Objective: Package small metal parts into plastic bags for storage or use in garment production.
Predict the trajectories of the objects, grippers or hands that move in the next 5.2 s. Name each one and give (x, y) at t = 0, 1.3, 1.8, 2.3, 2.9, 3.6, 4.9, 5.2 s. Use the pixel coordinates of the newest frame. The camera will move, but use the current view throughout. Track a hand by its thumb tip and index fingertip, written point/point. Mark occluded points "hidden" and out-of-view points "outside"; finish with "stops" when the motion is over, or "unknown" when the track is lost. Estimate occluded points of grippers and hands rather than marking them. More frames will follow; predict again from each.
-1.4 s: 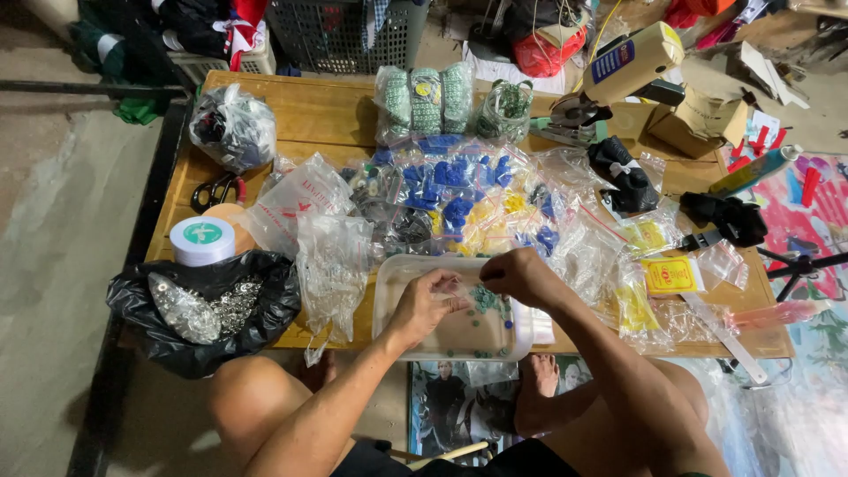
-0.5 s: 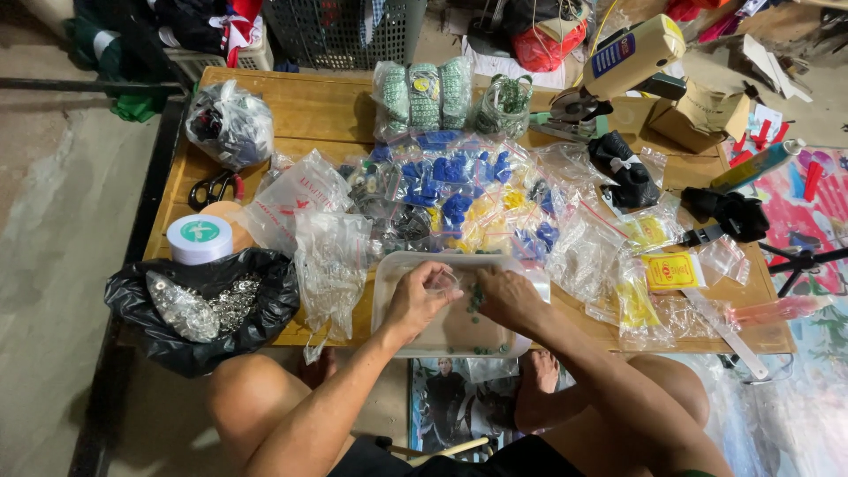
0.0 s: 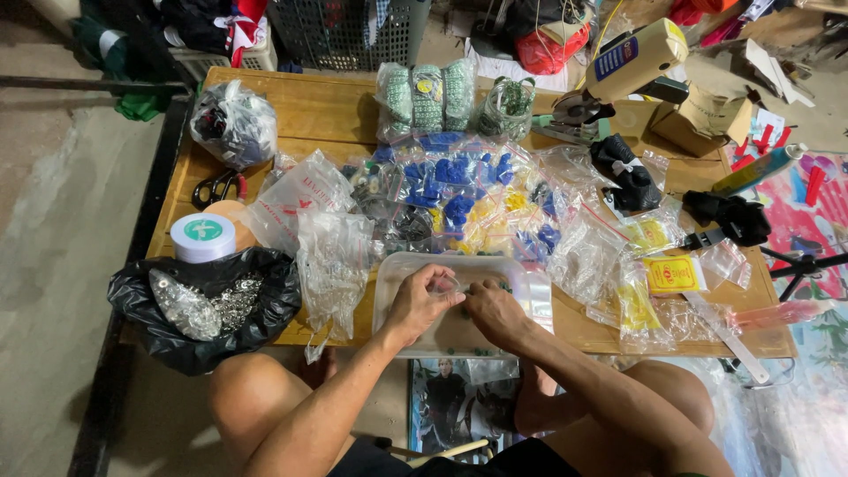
small clear zip bag: (444, 288) (435, 275) (441, 287) (453, 303) (456, 309) (465, 218) (465, 241) (465, 241)
left hand: (463, 296)/(454, 276) (453, 290)/(444, 266) (460, 291)/(446, 274) (454, 283)/(454, 285) (455, 303)/(451, 308) (459, 194)/(461, 199) (463, 295)/(464, 292) (464, 290)/(468, 282)
right hand: (482, 314)/(475, 309) (485, 304)/(477, 290) (455, 288)/(461, 296) (465, 288)/(464, 285) (460, 301)/(460, 303) (475, 210)/(478, 211) (523, 301)/(525, 297) (550, 261)/(553, 265)

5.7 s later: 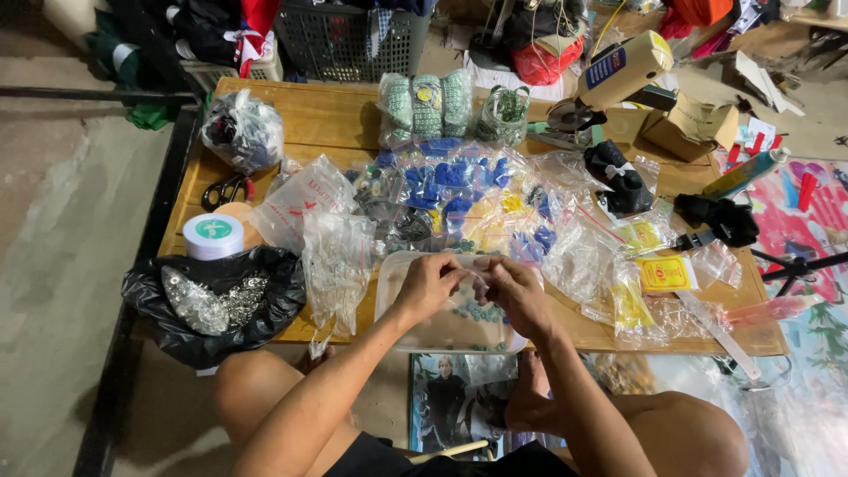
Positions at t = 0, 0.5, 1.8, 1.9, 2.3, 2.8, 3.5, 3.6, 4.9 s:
small clear zip bag: (469, 280) (466, 288) (461, 289) (461, 289) (461, 291) (459, 295) (462, 295) (462, 294) (455, 278)
left hand: (465, 270)/(462, 279) (463, 273)/(470, 275) (472, 283)/(464, 282) (470, 281)/(457, 284) (465, 285)/(452, 284) (468, 293)/(449, 291) (461, 302)/(466, 296) (456, 305)/(461, 297) (469, 277)/(463, 274)
right hand: (491, 266)/(475, 264) (470, 273)/(470, 281) (471, 281)/(467, 278) (465, 282)/(466, 281) (470, 283)/(470, 284) (466, 285)/(463, 286) (462, 293)/(463, 294) (463, 294)/(464, 297) (503, 314)/(482, 319)

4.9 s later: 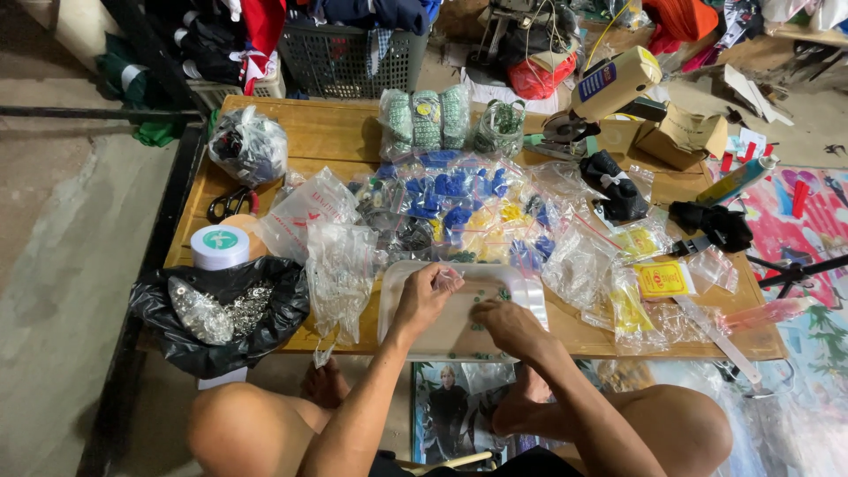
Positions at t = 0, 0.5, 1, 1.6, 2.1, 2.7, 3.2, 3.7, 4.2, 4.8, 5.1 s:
left hand: (462, 281)/(456, 279) (462, 280)/(457, 278) (460, 280)/(455, 277) (462, 281)/(457, 280) (461, 282)/(456, 280) (461, 282)/(456, 279) (467, 293)/(467, 280) (479, 306)/(474, 283) (474, 304)/(471, 282) (469, 297)/(463, 277) (470, 297)/(463, 279)
right hand: (496, 318)/(476, 323) (472, 327)/(461, 333) (488, 324)/(479, 301) (489, 311)/(484, 306) (498, 314)/(492, 310) (500, 327)/(491, 316) (496, 311)/(495, 315) (479, 286)/(477, 275) (473, 275)/(466, 269) (491, 313)/(483, 305) (491, 326)/(495, 331)

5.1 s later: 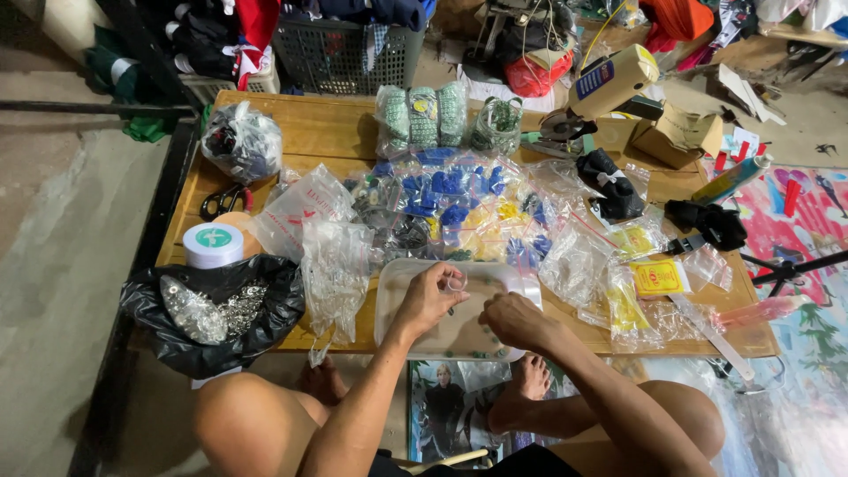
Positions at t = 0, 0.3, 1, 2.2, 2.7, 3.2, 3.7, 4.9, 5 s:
small clear zip bag: (453, 288) (452, 288) (452, 287) (456, 289) (457, 294) (458, 292) (455, 289) (454, 252) (454, 252)
left hand: (468, 297)/(461, 279) (468, 298)/(460, 280) (466, 297)/(460, 280) (472, 303)/(466, 283) (473, 310)/(467, 287) (465, 289)/(466, 289) (454, 282)/(458, 286) (444, 275)/(445, 278) (446, 277)/(447, 280)
right hand: (488, 326)/(492, 331) (490, 300)/(485, 300) (500, 351)/(482, 326) (487, 289)/(488, 281) (465, 287)/(461, 286) (468, 285)/(468, 276) (460, 288)/(463, 279) (503, 247)/(502, 246) (517, 268)/(515, 265)

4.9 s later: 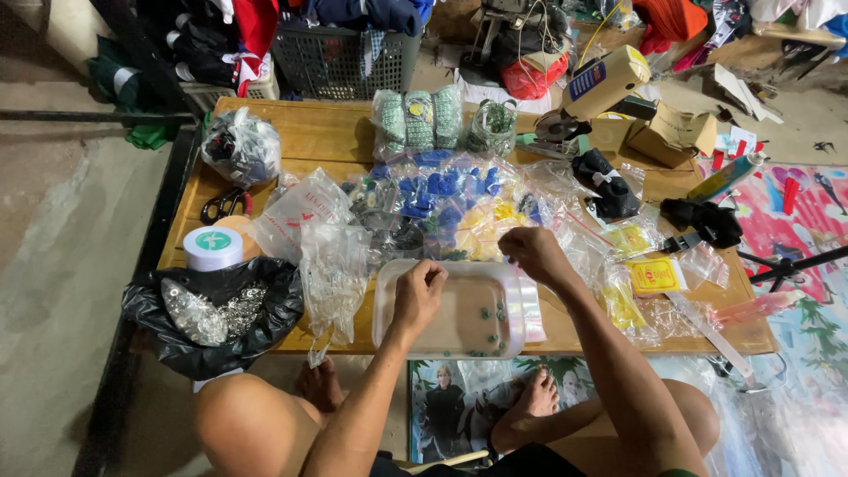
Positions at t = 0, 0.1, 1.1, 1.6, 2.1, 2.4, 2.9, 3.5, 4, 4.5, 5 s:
small clear zip bag: hidden hidden (521, 279) (463, 286) (459, 292) (450, 295) (455, 291) (456, 297) stops
left hand: (443, 274)/(444, 277) (446, 276)/(447, 279) (479, 298)/(473, 266) (454, 273)/(451, 285) (463, 285)/(466, 290) (459, 290)/(446, 296) (460, 289)/(447, 290) (468, 293)/(451, 296) (466, 295)/(450, 298) (478, 305)/(473, 300) (475, 318)/(466, 294)
right hand: (502, 246)/(501, 245) (516, 266)/(515, 264) (523, 267)/(526, 286) (469, 290)/(468, 288) (461, 292)/(460, 298) (450, 298)/(454, 296) (462, 291)/(464, 275) (468, 289)/(467, 292) (461, 294)/(462, 291) (463, 295)/(462, 300) (457, 301)/(465, 304)

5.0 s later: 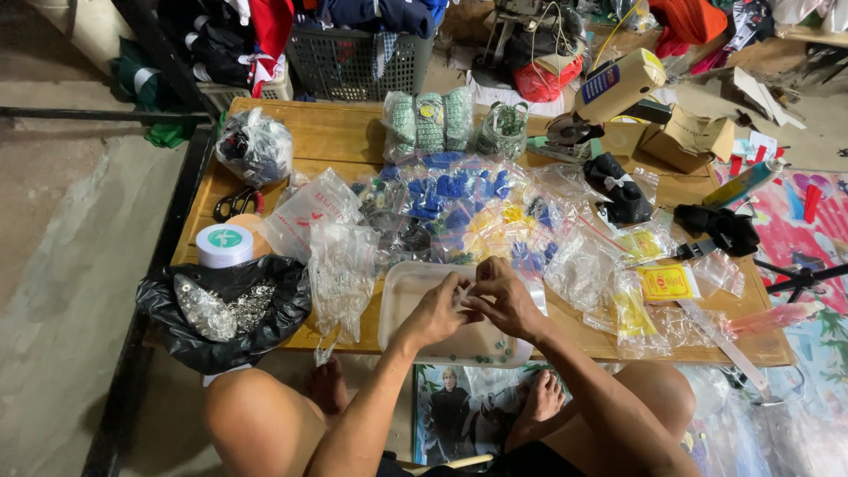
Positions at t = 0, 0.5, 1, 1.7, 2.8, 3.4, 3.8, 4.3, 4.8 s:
small clear zip bag: (461, 298) (463, 300) (463, 299) (456, 302) (442, 292) stops
left hand: (482, 318)/(473, 294) (455, 305)/(464, 299) (463, 309)/(469, 298) (472, 296)/(476, 289) (459, 287)/(450, 290) stops
right hand: (465, 300)/(472, 304) (467, 297)/(471, 296) (463, 298)/(460, 298) (464, 300)/(460, 303) (503, 312)/(507, 316) (485, 315)/(475, 307) (476, 309)/(472, 295) (474, 309)/(466, 308) (469, 307)/(465, 307)

